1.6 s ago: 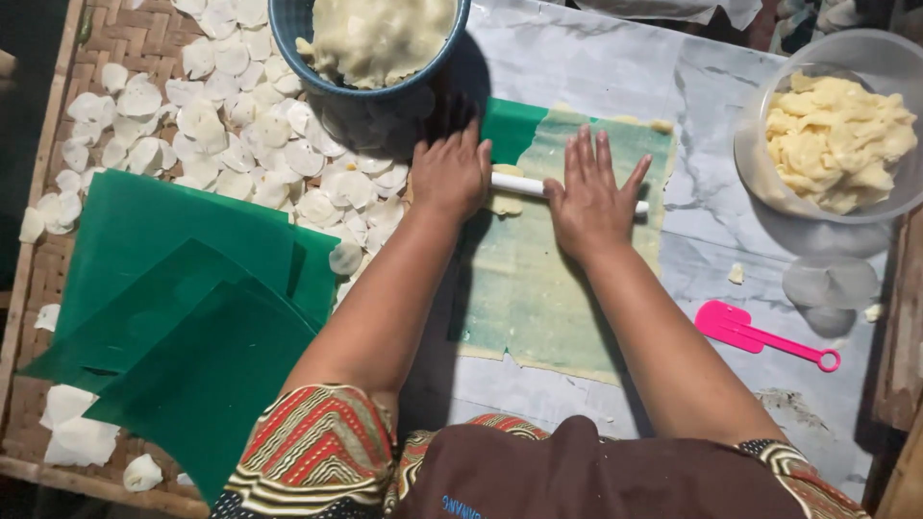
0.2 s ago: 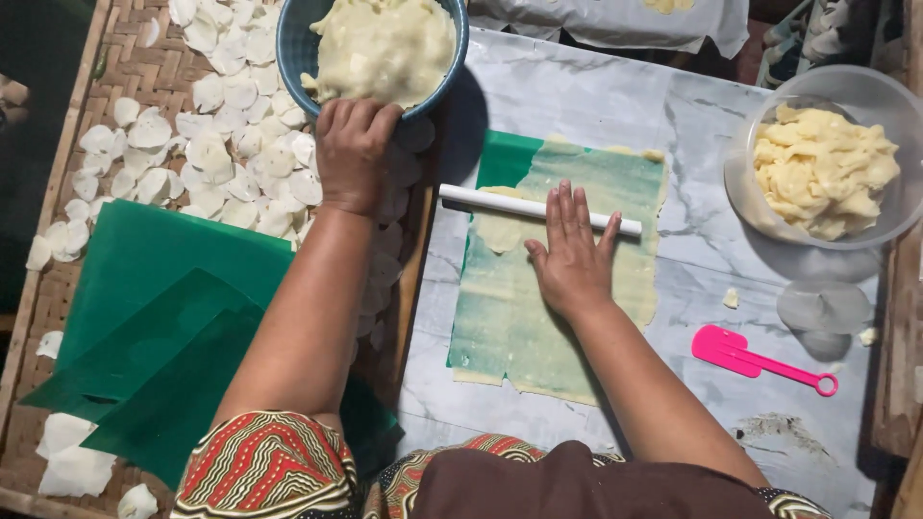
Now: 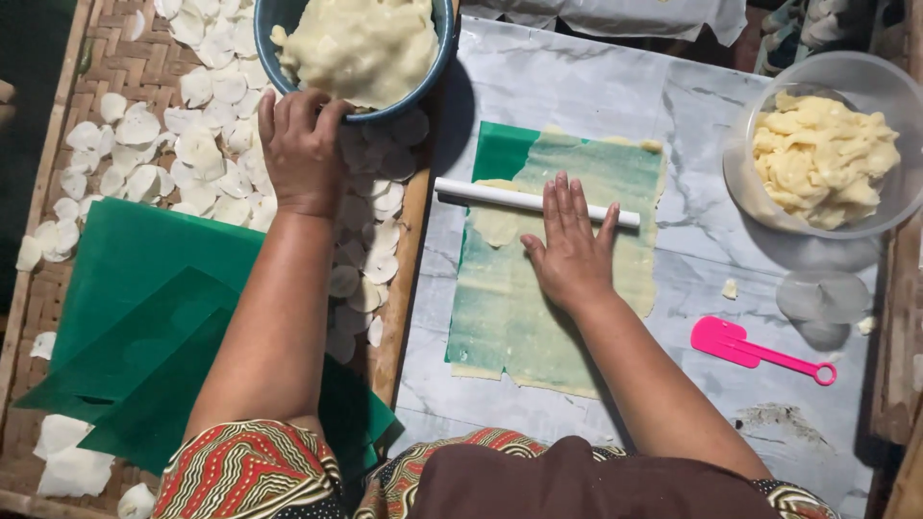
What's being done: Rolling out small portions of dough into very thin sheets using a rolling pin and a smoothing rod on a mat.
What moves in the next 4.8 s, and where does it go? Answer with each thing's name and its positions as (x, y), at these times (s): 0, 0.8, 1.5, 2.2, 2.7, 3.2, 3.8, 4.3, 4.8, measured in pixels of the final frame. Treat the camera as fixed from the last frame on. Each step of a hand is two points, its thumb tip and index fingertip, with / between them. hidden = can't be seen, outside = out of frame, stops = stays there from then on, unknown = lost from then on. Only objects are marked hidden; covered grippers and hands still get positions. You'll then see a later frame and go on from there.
white rolling pin: (537, 203) (546, 173) (548, 160) (548, 219) (553, 182) (555, 164) (554, 142) (547, 229) (552, 177)
left hand: (326, 123)/(345, 102) (484, 130)/(470, 94) (495, 102)/(472, 66) (490, 219)/(479, 182) (495, 144)/(474, 103) (499, 178)/(478, 137) (450, 174)/(447, 142) (498, 233)/(476, 191) (499, 114)/(470, 66)
right hand: (526, 232)/(551, 182) (535, 160)/(569, 121) (548, 120)/(575, 82) (555, 230)/(565, 191) (556, 148)/(582, 107) (520, 184)/(545, 141) (548, 158)/(543, 131) (533, 250)/(527, 208) (527, 124)/(550, 76)

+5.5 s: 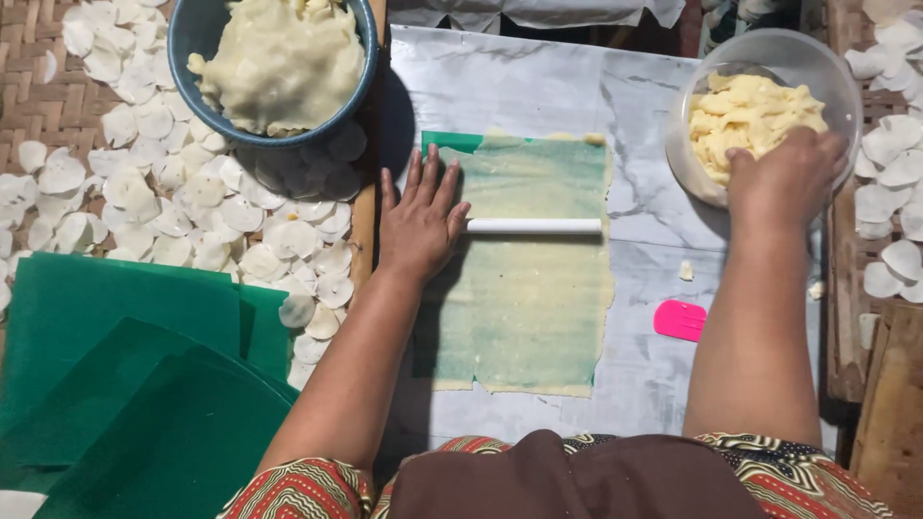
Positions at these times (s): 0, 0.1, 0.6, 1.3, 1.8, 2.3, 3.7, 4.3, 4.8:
white rolling pin: (505, 226) (504, 232) (486, 233) (486, 233) (486, 232) (490, 231) (502, 173) (488, 152) (480, 120)
small piece of yellow dough: hidden hidden (798, 164) (832, 164) (440, 160) hidden (448, 146) (448, 146) hidden
left hand: (465, 206)/(448, 161) (472, 208)/(453, 158) (742, 189)/(783, 111) (745, 183)/(774, 108) (418, 207)/(410, 168) (490, 181)/(467, 137) (433, 168)/(405, 141) (440, 176)/(418, 140) (424, 94)/(413, 75)
right hand: (737, 151)/(769, 138) (735, 161)/(783, 164) (790, 183)/(803, 155) (817, 188)/(835, 164) (448, 165)/(452, 155) (508, 174)/(503, 170) (480, 181)/(497, 140) (481, 167)/(500, 124) (505, 124)/(505, 97)

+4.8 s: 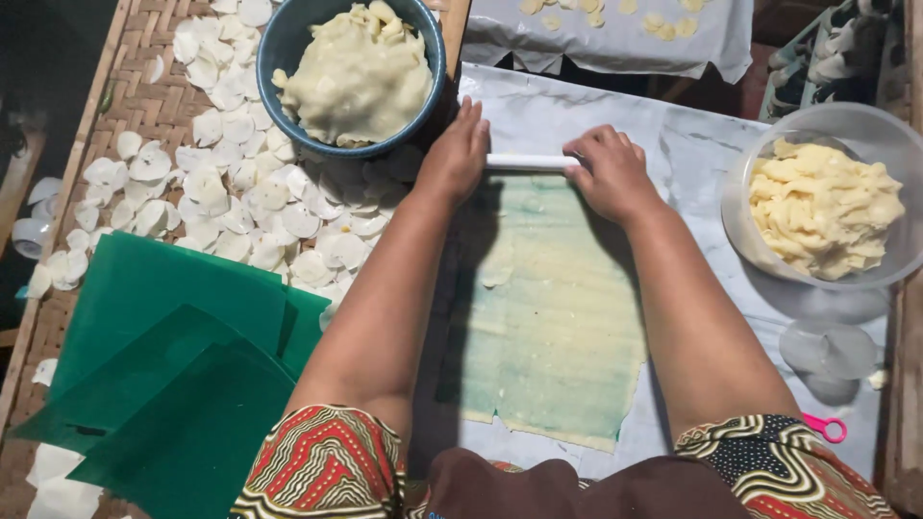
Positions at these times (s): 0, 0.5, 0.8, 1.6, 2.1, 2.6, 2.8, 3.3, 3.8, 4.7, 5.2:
white rolling pin: (537, 161) (531, 236) (532, 210) (547, 203) (562, 273) (548, 304) (545, 322) (537, 355) (540, 375) (569, 422) (577, 385)
left hand: (486, 133)/(478, 113) (516, 234)/(500, 191) (524, 169)/(501, 131) (531, 382)/(530, 342) (512, 227)/(499, 184) (505, 243)/(490, 203) (501, 285)/(488, 241) (484, 362)/(474, 324) (490, 343)/(475, 297) (516, 434)/(528, 428) (567, 407)/(564, 360)
right hand: (561, 168)/(564, 142) (555, 250)/(552, 218) (539, 187)/(566, 149) (608, 241)/(601, 224) (601, 254)/(632, 213) (605, 268)/(638, 230) (585, 307)/(608, 266) (591, 382)/(609, 339) (594, 378)/(614, 333) (632, 491)/(629, 470) (616, 440)/(652, 400)

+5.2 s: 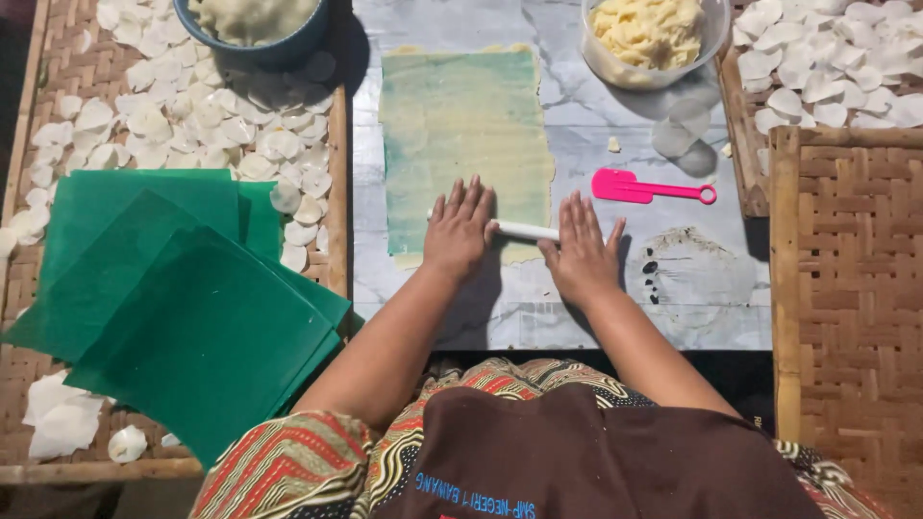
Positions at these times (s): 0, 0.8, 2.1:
white rolling pin: (511, 228) (612, 186) (593, 176)
left hand: (496, 224)/(488, 193) (506, 265)/(494, 224) (432, 256)/(393, 215)
right hand: (543, 243)/(564, 207) (629, 234)/(646, 213) (616, 222)/(640, 188)

